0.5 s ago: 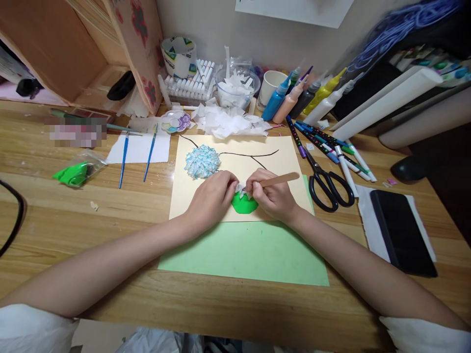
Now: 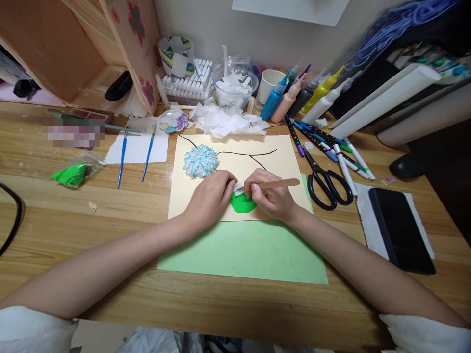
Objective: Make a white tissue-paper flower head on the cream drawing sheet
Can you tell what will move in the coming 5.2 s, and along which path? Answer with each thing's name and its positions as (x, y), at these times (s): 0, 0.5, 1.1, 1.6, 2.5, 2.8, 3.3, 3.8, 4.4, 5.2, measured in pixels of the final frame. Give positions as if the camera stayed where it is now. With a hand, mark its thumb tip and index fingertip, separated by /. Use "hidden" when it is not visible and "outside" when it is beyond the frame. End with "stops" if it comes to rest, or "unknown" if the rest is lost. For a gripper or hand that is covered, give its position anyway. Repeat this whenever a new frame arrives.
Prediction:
flat wooden stick tool: (274, 184) (276, 181) (272, 186) (278, 169) (278, 164) (299, 160) (297, 159) (295, 179) (292, 179) (291, 179)
white tissue square: hidden hidden hidden hidden (219, 117) (247, 151) (257, 204) (260, 193) (257, 192) (256, 190)
left hand: (233, 183)/(235, 186) (233, 184)/(235, 186) (232, 182)/(235, 186) (227, 155)/(228, 151) (226, 114)/(221, 120) (254, 146)/(248, 150) (255, 201)/(255, 203) (260, 188)/(254, 188) (264, 221)/(248, 232) (265, 223)/(248, 233)
right hand: (251, 185)/(248, 196) (254, 181)/(252, 193) (252, 186)/(250, 196) (261, 169)/(255, 183) (264, 165)/(257, 180) (281, 160)/(271, 173) (280, 165)/(275, 183) (273, 180)/(268, 193) (271, 180)/(266, 192) (269, 181)/(264, 193)

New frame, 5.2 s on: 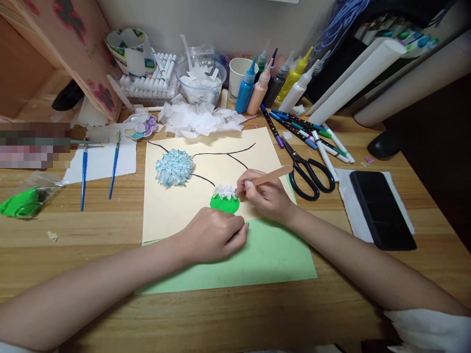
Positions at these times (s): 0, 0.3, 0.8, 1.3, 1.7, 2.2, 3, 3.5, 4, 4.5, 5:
flat wooden stick tool: (266, 177) (274, 178) (263, 176) (262, 177) (262, 177) (276, 156) (293, 156) (279, 187) (265, 187) (275, 186) (288, 178)
white tissue square: hidden hidden hidden hidden hidden hidden (233, 188) (239, 202) (238, 197) (248, 225) (243, 225)
left hand: (246, 227)/(231, 239) (245, 227)/(230, 239) (246, 228)/(230, 239) (245, 227)/(230, 239) (244, 227)/(228, 239) (200, 145)/(196, 141) (243, 177)/(236, 187) (236, 189)/(232, 194) (238, 190)/(231, 192) (240, 231)/(229, 244) (234, 221)/(227, 220)
right hand: (245, 182)/(241, 195) (249, 181)/(244, 195) (242, 183)/(240, 196) (241, 184)/(240, 196) (243, 183)/(241, 196) (258, 155)/(251, 170) (273, 154)/(264, 168) (257, 189)/(254, 204) (248, 188)/(247, 201) (256, 186)/(253, 200) (262, 181)/(257, 196)

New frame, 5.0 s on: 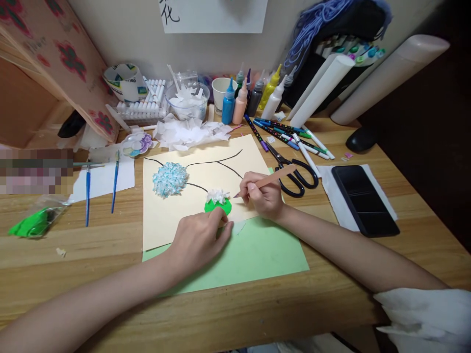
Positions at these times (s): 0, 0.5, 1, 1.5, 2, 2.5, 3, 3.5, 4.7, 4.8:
flat wooden stick tool: (269, 179) (269, 183) (256, 185) (259, 185) (250, 181) (250, 183) (252, 184) (250, 183) stops
white tissue square: (236, 227) (238, 226) (229, 199) (229, 199) (226, 198) stops
left hand: (228, 223)/(221, 223) (231, 223)/(227, 224) (226, 203)/(219, 204) (234, 224)/(225, 235) stops
right hand: (247, 184)/(244, 198) (248, 185)/(245, 200) (239, 190)/(239, 203) (240, 188)/(239, 201) (234, 187)/(235, 199) stops

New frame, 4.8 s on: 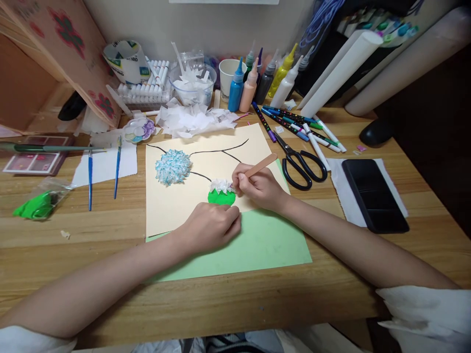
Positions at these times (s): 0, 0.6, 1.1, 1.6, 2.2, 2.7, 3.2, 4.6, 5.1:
flat wooden stick tool: (255, 170) (272, 158) (270, 160) (275, 163) (269, 187) (256, 186) (254, 175) (257, 177) (251, 168)
white tissue square: hidden hidden hidden (223, 190) (231, 198) (229, 196) (227, 193) stops
left hand: (238, 217)/(227, 226) (226, 190)/(215, 208) (174, 131)/(176, 136) (217, 185)/(218, 192) (225, 195)/(224, 197) (224, 193)/(221, 196) (239, 220)/(228, 229) stops
right hand: (236, 176)/(238, 189) (253, 160)/(248, 176) (253, 162)/(246, 179) (254, 165)/(247, 182) (249, 189)/(247, 203) (239, 188)/(237, 199) (236, 181)/(236, 193) (237, 182)/(237, 195) (234, 177)/(234, 191)

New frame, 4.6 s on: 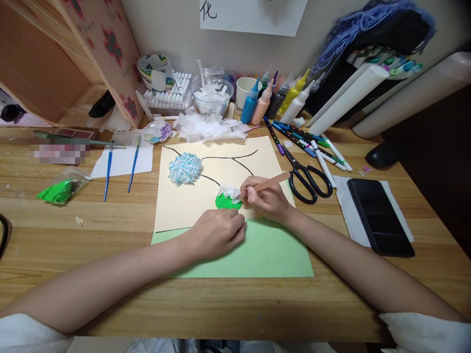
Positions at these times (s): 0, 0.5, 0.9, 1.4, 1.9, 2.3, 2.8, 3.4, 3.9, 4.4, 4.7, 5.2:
flat wooden stick tool: (266, 184) (260, 176) (274, 168) (273, 164) (275, 165) (274, 169) (223, 162) (245, 144) (267, 215) (254, 221) (256, 216) (261, 208)
white tissue square: hidden hidden hidden hidden (207, 154) (197, 147) (195, 208) (198, 213) (221, 206) (222, 200) (223, 197) (224, 195)
white tissue square: hidden hidden hidden hidden hidden (191, 167) (189, 169) (225, 145) (232, 155) stops
left hand: (244, 224)/(234, 233) (243, 224)/(233, 232) (241, 215)/(232, 226) (203, 137)/(203, 137) (201, 151)/(200, 157) (189, 141)/(189, 147) (184, 212)/(186, 213) (187, 214)/(187, 216) (214, 205)/(214, 208) (216, 194)/(216, 198) (217, 191)/(217, 194) (213, 190)/(214, 196)
right hand: (246, 188)/(245, 200) (243, 183)/(242, 196) (259, 169)/(254, 184) (259, 164)/(254, 178) (260, 166)/(254, 181) (257, 169)/(251, 184) (202, 162)/(209, 160) (230, 140)/(233, 139) (251, 198)/(241, 210) (234, 205)/(232, 217) (234, 200)/(232, 213) (240, 189)/(236, 207)

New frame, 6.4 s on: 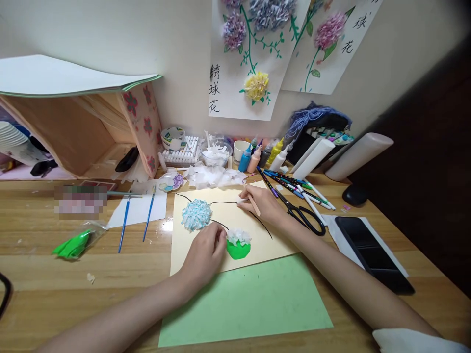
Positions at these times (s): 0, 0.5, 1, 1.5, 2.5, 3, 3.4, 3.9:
flat wooden stick tool: (252, 201) (258, 206) (275, 233) (293, 278) (275, 248) (282, 245) (276, 242) (277, 235)
white tissue square: (240, 202) (242, 204) (241, 232) (247, 245) (243, 241) stops
left hand: (223, 232)/(225, 240) (225, 233)/(226, 238) (232, 239)/(231, 228) (242, 250)/(240, 252) (232, 237)/(228, 249) stops
right hand: (241, 201)/(243, 199) (248, 207)/(250, 205) (251, 228)/(259, 228) (285, 271)/(264, 271) (256, 230)/(254, 253) (265, 228)/(260, 254) (258, 226)/(254, 250) (261, 219)/(255, 245)

